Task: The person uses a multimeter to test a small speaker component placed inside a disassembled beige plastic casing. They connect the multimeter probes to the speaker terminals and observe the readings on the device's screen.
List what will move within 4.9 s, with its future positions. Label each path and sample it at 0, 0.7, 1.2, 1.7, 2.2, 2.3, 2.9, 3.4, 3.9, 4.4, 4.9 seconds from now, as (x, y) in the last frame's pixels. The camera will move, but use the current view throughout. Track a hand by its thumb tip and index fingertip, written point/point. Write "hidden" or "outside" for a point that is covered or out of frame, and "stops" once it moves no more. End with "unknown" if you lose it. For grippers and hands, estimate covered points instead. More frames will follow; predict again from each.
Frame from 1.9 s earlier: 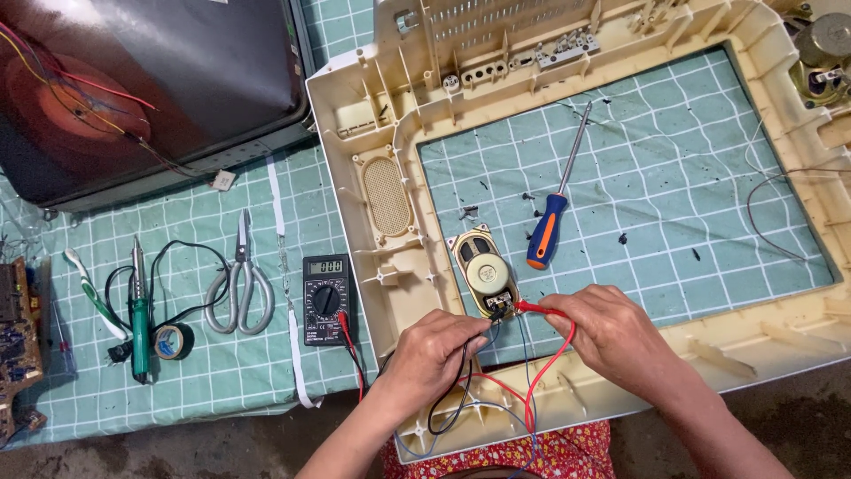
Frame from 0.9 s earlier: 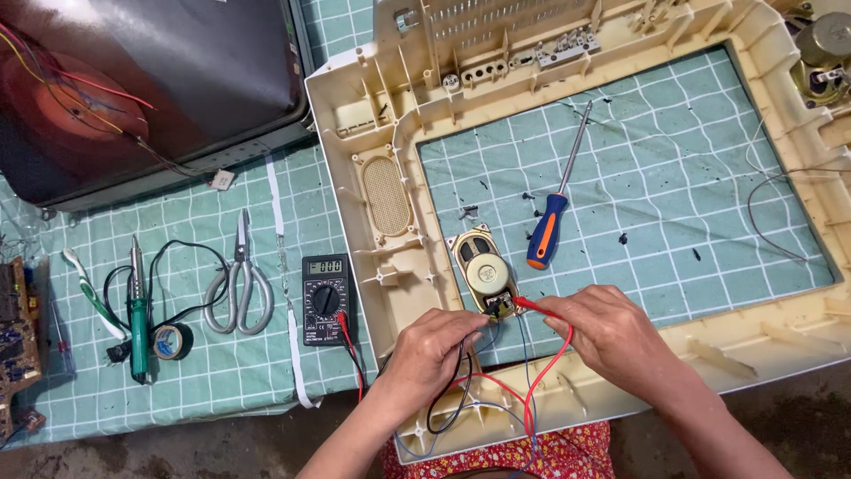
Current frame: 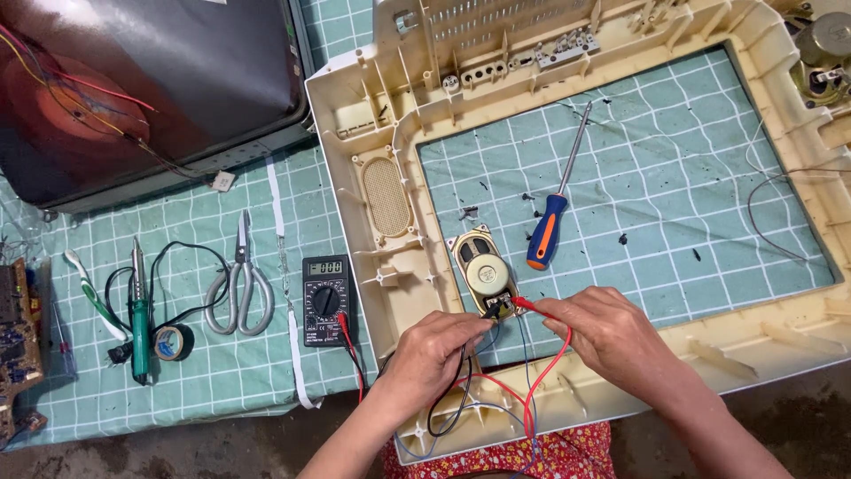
red multimeter probe: (537, 307) (537, 308) (537, 307) (539, 307) (540, 311) (540, 311) (540, 313) (537, 314) (519, 300) stops
right hand: (549, 324)/(538, 309) (552, 324)/(538, 308) (552, 324)/(538, 308) (551, 325)/(537, 305) (551, 324)/(539, 310) (551, 324)/(539, 310) (550, 327)/(539, 311) (550, 326)/(535, 310) (531, 309)/(508, 297) (531, 304)/(516, 292) (531, 303)/(517, 292)

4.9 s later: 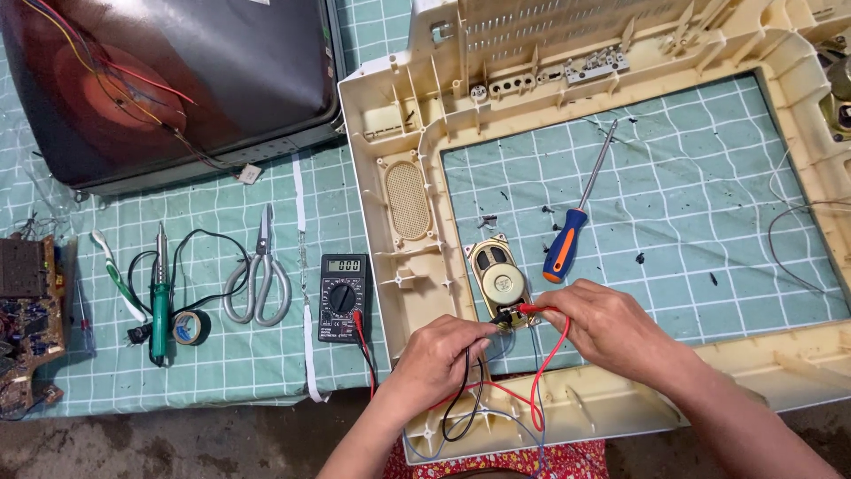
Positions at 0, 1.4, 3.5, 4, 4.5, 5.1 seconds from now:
red multimeter probe: (537, 309) (541, 311) (475, 351) (485, 350) (560, 313) (546, 314)
right hand: (545, 316)/(532, 304) (549, 317)/(534, 306) outside (492, 363)/(473, 361) (566, 319)/(574, 313) (552, 320)/(550, 308)

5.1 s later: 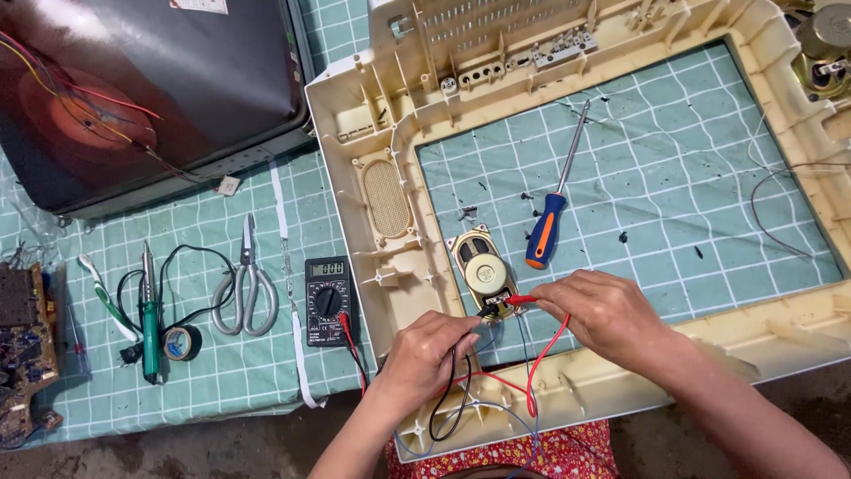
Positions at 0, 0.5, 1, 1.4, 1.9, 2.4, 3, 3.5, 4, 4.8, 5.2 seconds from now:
red multimeter probe: (531, 299) (525, 299) (525, 302) (524, 300) (525, 302) (544, 301) (546, 307) (521, 316) (516, 324) (510, 327) (510, 326)
black multimeter probe: (480, 315) (479, 315) (480, 315) (479, 315) (479, 316) (483, 334) (477, 328) stops
left hand: (478, 338)/(479, 321) (477, 337)/(479, 321) (478, 337)/(479, 320) (478, 338)/(479, 320) (477, 338)/(479, 319) (485, 350)/(484, 338) (478, 337)/(476, 331) stops
right hand: (537, 305)/(534, 293) (534, 307)/(527, 295) (532, 313)/(522, 298) (531, 313)/(522, 298) (531, 314)/(521, 298) (545, 303)/(545, 301) (541, 310)/(543, 308) (531, 330)/(521, 319) (521, 337)/(513, 323) (514, 340)/(510, 329) (514, 341)/(510, 329)

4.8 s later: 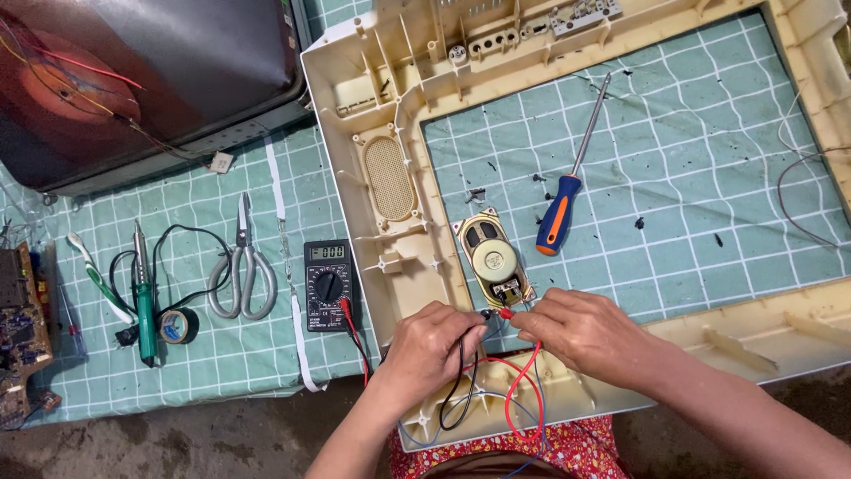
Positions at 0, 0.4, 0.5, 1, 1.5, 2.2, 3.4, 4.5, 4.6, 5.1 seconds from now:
red multimeter probe: (519, 319) (518, 318) (518, 319) (532, 301) (529, 300) (529, 296) (505, 232) (425, 336) (432, 338) (532, 293)
black multimeter probe: (479, 318) (478, 318) (479, 318) (479, 307) (479, 308) (470, 299) (459, 247) (418, 336) (424, 339) (461, 317)
left hand: (484, 328)/(481, 322) (484, 329)/(481, 321) (484, 328)/(481, 321) (482, 325)/(480, 311) (482, 324)/(481, 311) (468, 323)/(468, 308) (457, 267)/(460, 257) (445, 376)/(438, 341) (448, 377)/(445, 345) (444, 359)/(445, 321)
right hand: (523, 333)/(519, 321) (522, 333)/(519, 321) (523, 334)/(518, 320) (538, 314)/(529, 301) (537, 312)/(525, 301) (547, 310)/(538, 294) (525, 235)/(513, 229) (466, 410)/(446, 380) (469, 413)/(448, 384) (558, 353)/(546, 335)

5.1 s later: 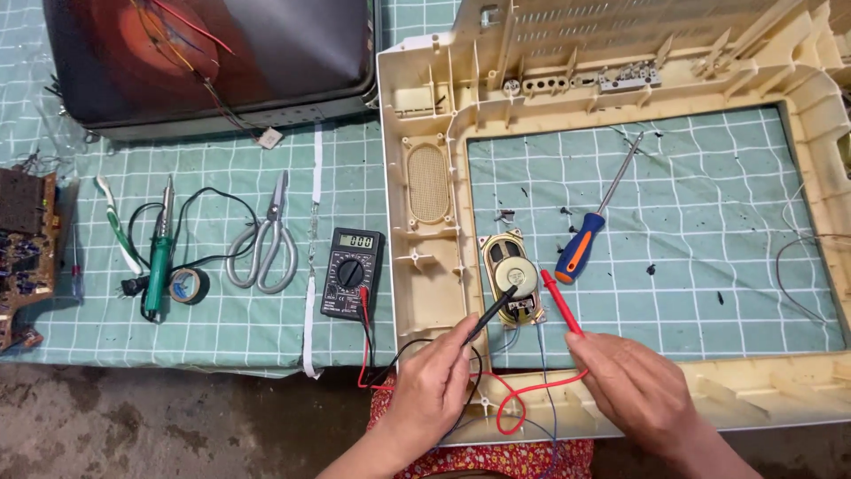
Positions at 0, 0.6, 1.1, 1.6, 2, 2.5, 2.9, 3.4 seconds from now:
red multimeter probe: (561, 303) (563, 324) (561, 320) (564, 314) (504, 361) (286, 349) (335, 275) (338, 265)
black multimeter probe: (489, 315) (508, 322) (508, 314) (510, 305) (520, 318) (319, 326) (307, 260) (308, 259)
left hand: (466, 353)/(474, 317) (483, 359)/(496, 335) (476, 356)/(493, 330) (480, 350)/(491, 328) (500, 398)/(494, 356) (296, 365)/(314, 341) (342, 279)/(331, 273) (345, 273)/(336, 278)
right hand: (578, 363)/(570, 343) (583, 368)/(576, 344) (598, 369)/(576, 346) (590, 366)/(579, 344) (498, 435)/(490, 410) (481, 411)/(477, 399) (485, 404)/(477, 391) (479, 403)/(472, 390)

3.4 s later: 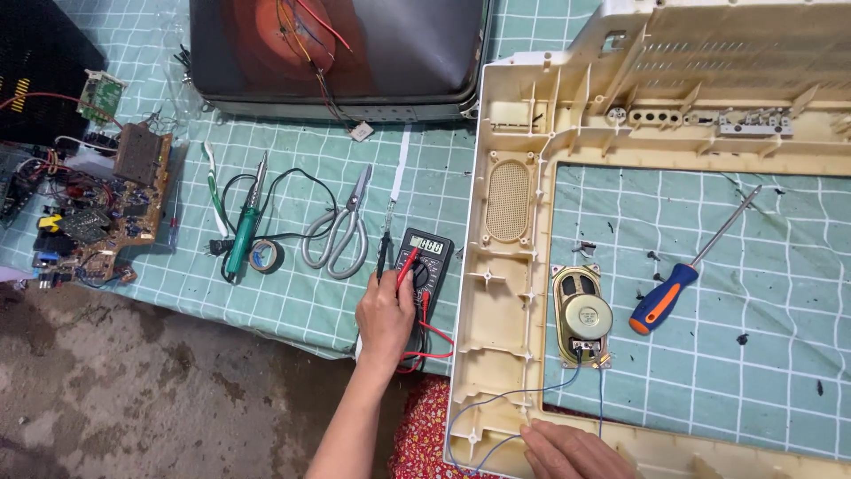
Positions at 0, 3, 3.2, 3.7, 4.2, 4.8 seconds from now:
red multimeter probe: (406, 269) (224, 200) (225, 198) (224, 213) stops
black multimeter probe: (382, 259) (197, 202) stops
black digital multimeter: (418, 273) (221, 207) stops
blue and orange screwdriver: (685, 273) (685, 273) (685, 273) (685, 273) (685, 273) (704, 270)
left hand: (409, 276)/(399, 280) (241, 220)/(212, 198) (235, 221)/(214, 196) (333, 221)/(324, 189) (533, 416)/(532, 386) (545, 413)/(545, 381)
right hand: (528, 442)/(523, 427) (532, 427)/(531, 405) (525, 432)/(528, 414) (576, 435)/(571, 410) (658, 309)/(654, 304) (687, 302)/(679, 294)

